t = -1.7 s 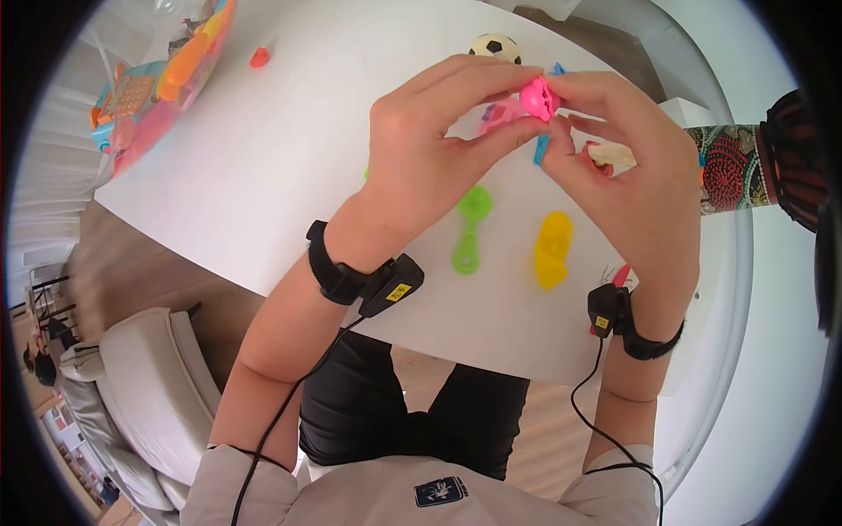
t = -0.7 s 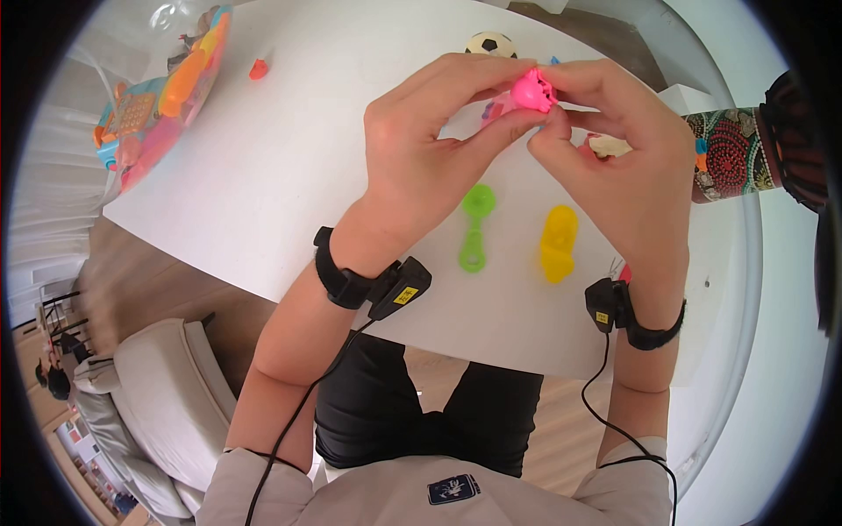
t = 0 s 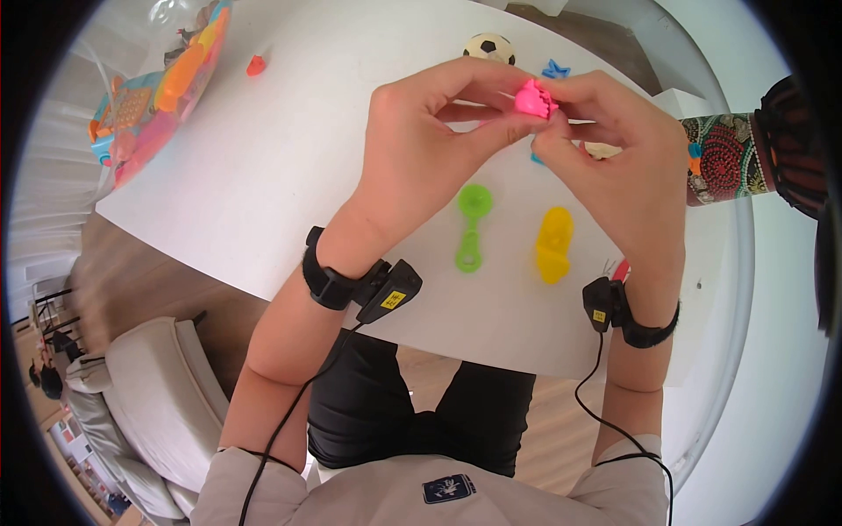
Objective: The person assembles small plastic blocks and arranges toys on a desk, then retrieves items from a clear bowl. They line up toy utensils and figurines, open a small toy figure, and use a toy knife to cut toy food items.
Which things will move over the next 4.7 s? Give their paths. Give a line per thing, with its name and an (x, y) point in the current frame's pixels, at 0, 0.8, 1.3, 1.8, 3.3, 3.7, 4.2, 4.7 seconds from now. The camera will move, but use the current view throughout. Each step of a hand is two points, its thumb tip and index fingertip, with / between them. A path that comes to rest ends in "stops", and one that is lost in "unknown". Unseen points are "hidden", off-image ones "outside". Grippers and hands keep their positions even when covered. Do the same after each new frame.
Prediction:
pink spiky toy shell with small figurine: (543, 100) (553, 100) (547, 95) (561, 97) (559, 86) (561, 92) (568, 114) (566, 116)
pink toy shell back half: (528, 100) (536, 103) (530, 98) (544, 101) (542, 82) (542, 89) (546, 113) (540, 111)
left hand: (523, 121)/(527, 81) (535, 129)/(540, 84) (526, 129)/(536, 78) (528, 133)/(552, 72) (532, 96)/(542, 56) (535, 116)/(532, 53) (532, 144)/(554, 83) (518, 135)/(547, 87)
right hand: (554, 121)/(542, 93) (559, 121)/(550, 92) (553, 112)/(549, 87) (579, 117)/(560, 86) (565, 129)/(551, 54) (562, 129)/(559, 74) (556, 145)/(564, 87) (552, 149)/(563, 84)

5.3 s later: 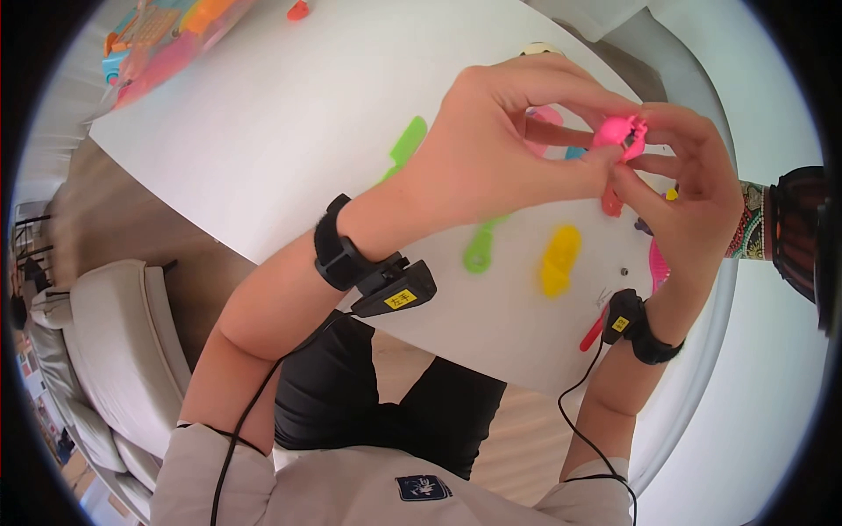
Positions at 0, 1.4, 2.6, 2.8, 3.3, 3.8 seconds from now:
pink spiky toy shell with small figurine: (634, 138) (622, 105) (626, 97) stops
pink toy shell back half: (612, 135) (594, 106) (522, 66) (549, 102) (557, 112) (557, 117)
left hand: (604, 162)/(632, 120) (588, 138)/(602, 81) (534, 53)/(559, 49) (591, 100)/(588, 107) (613, 118)/(598, 121) (617, 131)/(597, 127)
right hand: (616, 165)/(641, 111) (624, 126)/(626, 90) (660, 107)/(641, 70) (657, 109)/(640, 78) (656, 115)/(644, 79) (642, 121)/(638, 71)

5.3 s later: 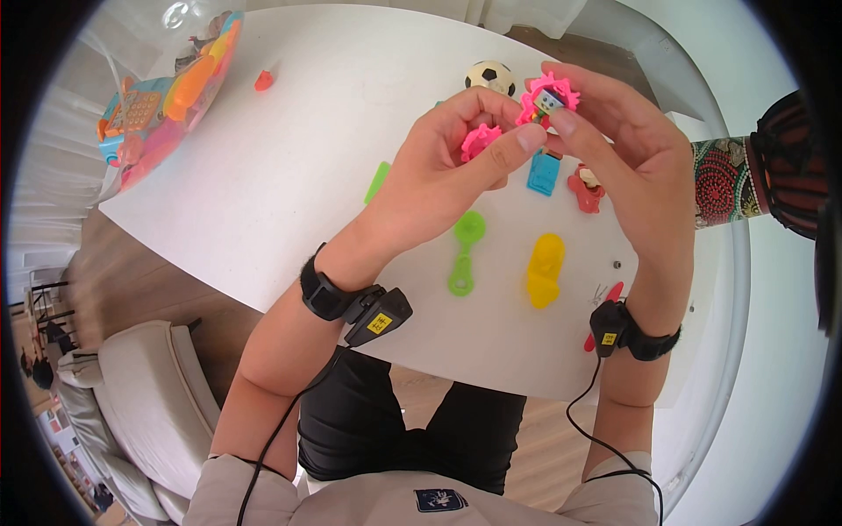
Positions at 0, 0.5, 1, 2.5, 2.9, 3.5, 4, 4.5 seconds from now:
right hand: (565, 118)/(551, 71) (564, 123)/(554, 64) (561, 125)/(555, 76) (571, 122)/(551, 81) (569, 123)/(552, 87) (566, 119)/(551, 84) (562, 127)/(550, 85) (566, 143)/(548, 81)

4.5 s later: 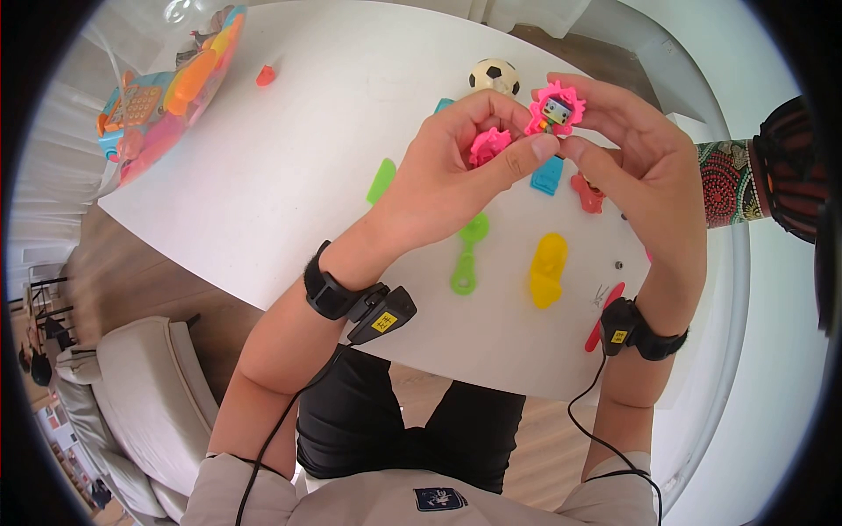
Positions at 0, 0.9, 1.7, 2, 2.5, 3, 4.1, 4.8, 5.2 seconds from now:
pink spiky toy shell with small figurine: (555, 112) (561, 118) (557, 107) (559, 103) (559, 108) (554, 110) (540, 108) (525, 101) (522, 112)
pink toy shell back half: (489, 146) (493, 151) (489, 144) (490, 139) (482, 109) (508, 111) (519, 106) (510, 93) (508, 107)
left hand: (548, 150)/(535, 146) (546, 154)/(533, 152) (543, 136)/(537, 149) (535, 122)/(540, 142) (469, 84)/(517, 72) (511, 115)/(532, 71) (531, 126)/(545, 75) (503, 93)/(527, 63) (481, 73)/(540, 86)
right hand: (573, 143)/(557, 80) (573, 139)/(561, 99) (574, 124)/(557, 86) (576, 121)/(558, 84) (577, 123)/(562, 83) (564, 129)/(562, 90) (552, 136)/(555, 99) (528, 138)/(538, 95) (516, 153)/(539, 101)

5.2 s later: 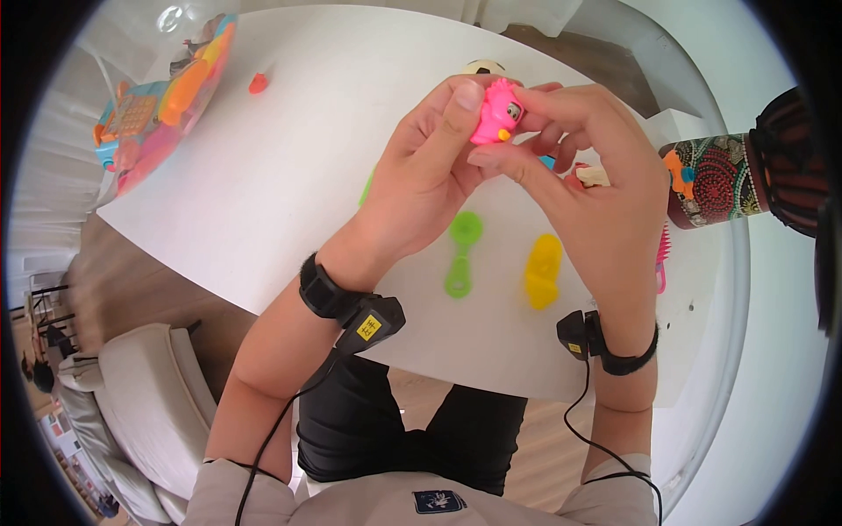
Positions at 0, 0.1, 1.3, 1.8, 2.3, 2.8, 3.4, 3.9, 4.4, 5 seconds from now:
pink spiky toy shell with small figurine: (503, 113) (504, 114) (525, 110) (526, 111) (534, 100) (527, 99) (541, 111) (547, 110) stops
pink toy shell back half: (488, 109) (489, 110) hidden hidden (519, 98) (511, 97) (524, 105) stops
left hand: (458, 76)/(523, 86) (456, 75)/(517, 85) (497, 102)/(537, 104) (490, 101)/(543, 117) (488, 97)/(542, 92) (486, 103)/(520, 85) (488, 110)/(518, 88) (499, 118)/(523, 91) (504, 121)/(523, 92) (506, 123)/(523, 99)
right hand: (498, 156)/(518, 102) (499, 155)/(520, 103) (535, 138)/(549, 110) (545, 140)/(546, 104) (538, 138)/(550, 89) (533, 131)/(541, 86) (541, 146)/(559, 96) (545, 148)/(551, 94) (558, 147)/(551, 87) (559, 146)/(553, 86)

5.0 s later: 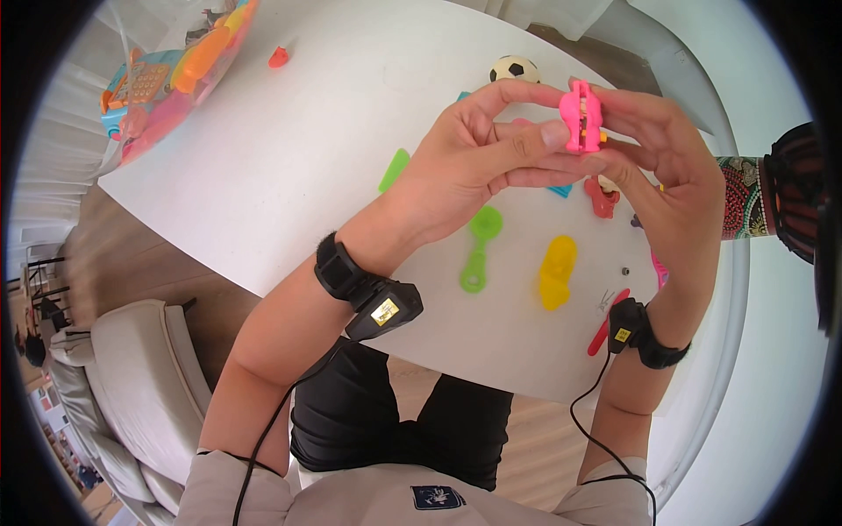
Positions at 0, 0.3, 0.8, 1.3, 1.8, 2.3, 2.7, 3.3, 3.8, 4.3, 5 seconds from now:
pink spiky toy shell with small figurine: (591, 118) (590, 117) (584, 109) (581, 122) (573, 124) (576, 127) (581, 136) (587, 125) (586, 121) (573, 103) (563, 95)
left hand: (552, 122)/(565, 101) (551, 122)/(568, 101) (546, 118)/(566, 99) (551, 132)/(570, 109) (541, 118)/(564, 111) (564, 151)/(572, 118) (550, 139)/(553, 135) (548, 153)/(562, 111) (550, 139)/(560, 105) (534, 106)/(557, 108) (531, 118)/(544, 114)
right hand: (599, 152)/(599, 93) (603, 154)/(601, 96) (591, 140)/(593, 88) (591, 153)/(594, 101) (577, 157)/(586, 106) (584, 137)/(589, 102) (600, 113)/(582, 113) (599, 129)/(589, 93) (598, 127)/(591, 96) (586, 101)/(573, 86) (570, 130)/(556, 102)

